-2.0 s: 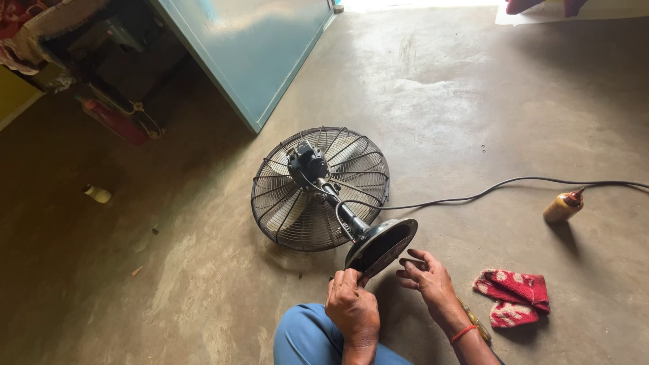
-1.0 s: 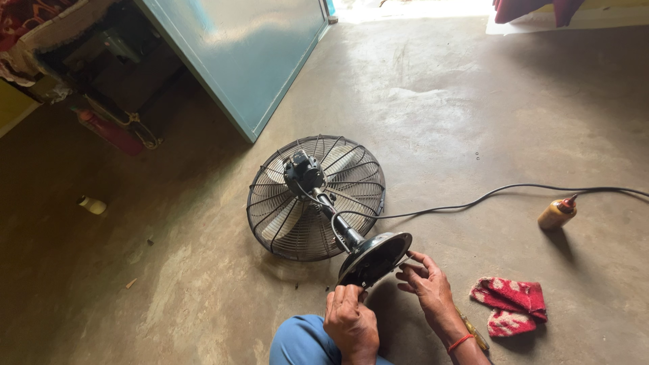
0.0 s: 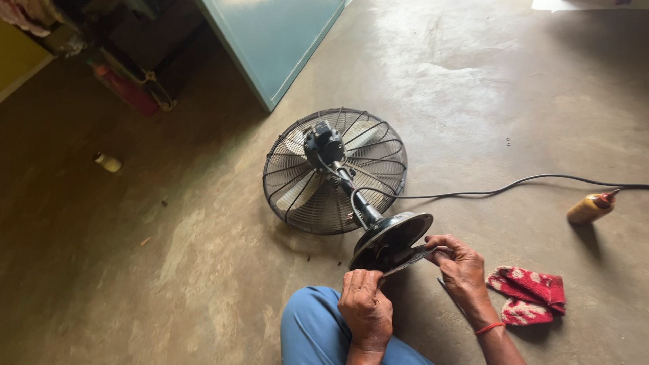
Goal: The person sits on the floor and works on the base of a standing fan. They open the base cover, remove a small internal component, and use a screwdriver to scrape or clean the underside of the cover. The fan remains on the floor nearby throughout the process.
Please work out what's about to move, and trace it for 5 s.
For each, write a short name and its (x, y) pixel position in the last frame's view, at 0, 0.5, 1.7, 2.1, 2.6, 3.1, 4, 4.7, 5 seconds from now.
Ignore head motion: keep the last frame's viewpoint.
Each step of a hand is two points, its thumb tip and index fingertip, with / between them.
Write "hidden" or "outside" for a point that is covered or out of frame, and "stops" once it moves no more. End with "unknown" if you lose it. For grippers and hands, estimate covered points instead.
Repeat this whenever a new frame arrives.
round dark base cover plate: (404, 262) (407, 268) (406, 267) (401, 266) (399, 256) (396, 249) stops
left hand: (374, 279)/(380, 275) (349, 273)/(335, 260) (358, 270)/(349, 261) (366, 284)/(355, 260) (359, 274)/(357, 259) (368, 271)/(357, 257) (361, 267)/(360, 260) stops
right hand: (432, 252)/(427, 247) (439, 256)/(434, 251) (437, 256)/(434, 251) (430, 254)/(427, 248) (426, 248)/(418, 242) (418, 248)/(415, 240) (419, 234)/(423, 220) (425, 237)/(429, 224) (420, 245)/(424, 227)

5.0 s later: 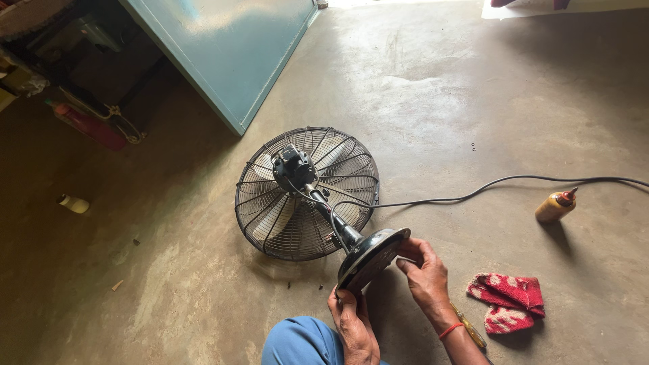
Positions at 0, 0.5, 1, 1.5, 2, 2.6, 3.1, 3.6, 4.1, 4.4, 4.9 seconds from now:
round dark base cover plate: (376, 265) (374, 268) (375, 268) (374, 267) (383, 277) (390, 284) stops
left hand: (339, 290)/(344, 283) (338, 296)/(344, 282) (339, 295)/(345, 280) (341, 295)/(343, 282) (356, 299)/(347, 285) (370, 305)/(351, 287) (376, 306)/(350, 291) (380, 309)/(356, 295) (380, 307)/(361, 288) (378, 308)/(361, 285) (373, 308)/(355, 290)
right hand: (399, 261)/(401, 243) (396, 260)/(397, 244) (399, 259)/(400, 245) (399, 259)/(399, 246) (405, 260)/(405, 248) (412, 269)/(413, 250) (412, 271)/(413, 250) (416, 263)/(415, 252) stops

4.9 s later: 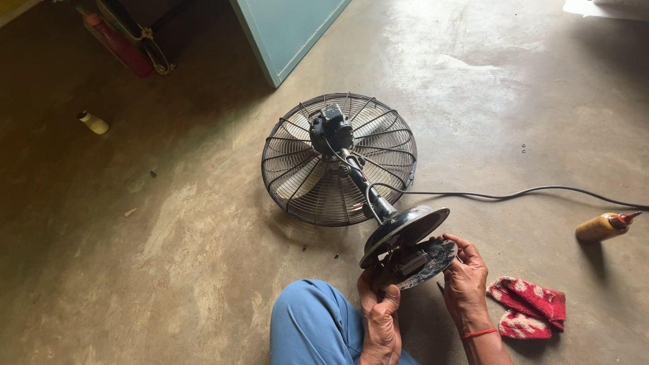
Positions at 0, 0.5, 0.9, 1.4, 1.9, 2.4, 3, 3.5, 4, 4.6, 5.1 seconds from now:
round dark base cover plate: (419, 264) (418, 262) (414, 256) (411, 246) (410, 246) (410, 249) (409, 246) (405, 240) (404, 239) (399, 235) (405, 236)
left hand: (396, 284)/(376, 263) (391, 280)/(378, 264) (389, 278)/(375, 265) (391, 268)/(375, 265) (386, 271)/(375, 267) (388, 276)/(376, 268) (387, 281)/(371, 263) (389, 286)/(366, 257) (381, 275)/(369, 258) (367, 273)/(362, 261) (372, 261)/(365, 251)
right hand: (444, 251)/(447, 235) (445, 247)/(446, 235) (442, 243)/(441, 233) (433, 239)/(439, 227) (434, 237)/(439, 227) (438, 238)/(439, 228) (435, 240)/(432, 235) (430, 232)/(428, 232) (429, 230)/(427, 232) (429, 226)/(425, 230) (428, 227)/(422, 232)

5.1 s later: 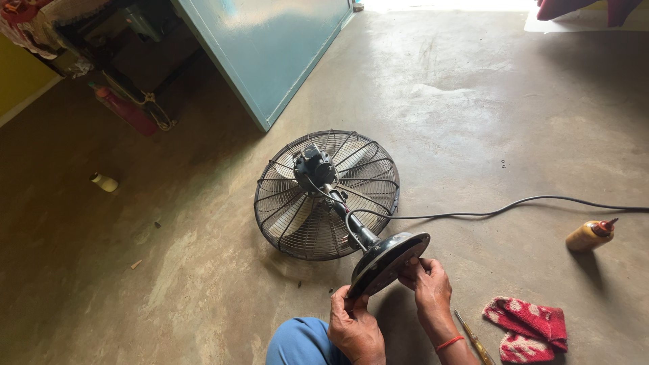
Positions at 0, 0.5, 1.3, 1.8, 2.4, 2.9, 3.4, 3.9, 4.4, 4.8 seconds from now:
black standing fan: (334, 197) (330, 198) (332, 199) (328, 205) (315, 213) (313, 219) (320, 225) (322, 224) (328, 216) (333, 207)
round dark base cover plate: (392, 268) (385, 270) (380, 274) (364, 273) (342, 281) (336, 295) (339, 307) (332, 306) (336, 301) (338, 293)
red and white cloth: (526, 328) (526, 328) (526, 328) (526, 328) (526, 328) (526, 328) (526, 328) (526, 328) (549, 295) (527, 286)
left hand: (360, 297)/(352, 288) (351, 298)/(346, 294) (341, 294)/(334, 294) (319, 291)/(311, 286) (286, 292)/(279, 290) (273, 309)/(268, 304) (276, 318)/(270, 312) (277, 321)/(271, 315) (288, 310)/(278, 307) (293, 303)/(283, 300)
right hand: (415, 257)/(412, 262) (404, 268)/(407, 266) (401, 270)/(406, 261) (391, 273)/(397, 268) (374, 286)/(382, 282) (370, 301)/(378, 282) (375, 312)/(381, 287) (388, 343)/(390, 323) (518, 316)/(516, 294) (503, 296)/(505, 282)

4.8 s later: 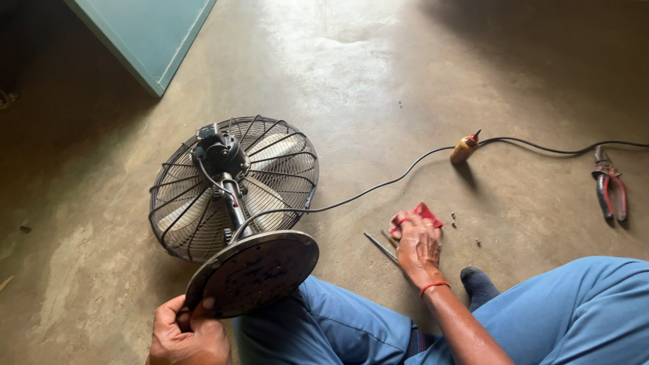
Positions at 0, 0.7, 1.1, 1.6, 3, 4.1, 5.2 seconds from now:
black standing fan: (231, 191) (227, 189) (215, 199) (217, 204) (222, 202) stops
round dark base cover plate: (253, 276) (253, 273) (249, 278) (259, 281) (265, 276) (272, 276) (273, 273)
left hand: (207, 301)/(194, 302) (205, 300)/(193, 300) (192, 313)/(184, 303) (207, 305)/(196, 308) (205, 305)/(194, 316) (207, 306)/(203, 304) (200, 302)/(205, 300)
right hand: (401, 233)/(401, 220) (444, 228)/(442, 219) (437, 228)/(434, 219) (344, 255)/(340, 249) (319, 276)/(317, 263) (322, 274)/(321, 264) (321, 281)/(320, 268)

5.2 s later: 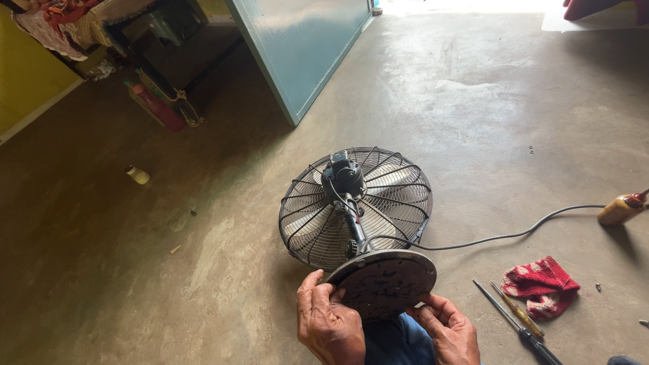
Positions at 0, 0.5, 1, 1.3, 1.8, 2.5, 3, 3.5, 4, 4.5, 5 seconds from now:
small metal screw: hidden (418, 303) (407, 273) (402, 273) hidden hidden hidden hidden hidden hidden hidden
right hand: (423, 310)/(421, 297) (417, 308)/(423, 297) (410, 282)/(413, 270) (404, 279)/(406, 272) (407, 269)/(410, 266) (404, 268)/(413, 263) (398, 266)/(413, 263) (400, 269)/(416, 251) (403, 267)/(415, 253) (403, 267)/(418, 252) (404, 269)/(413, 261)

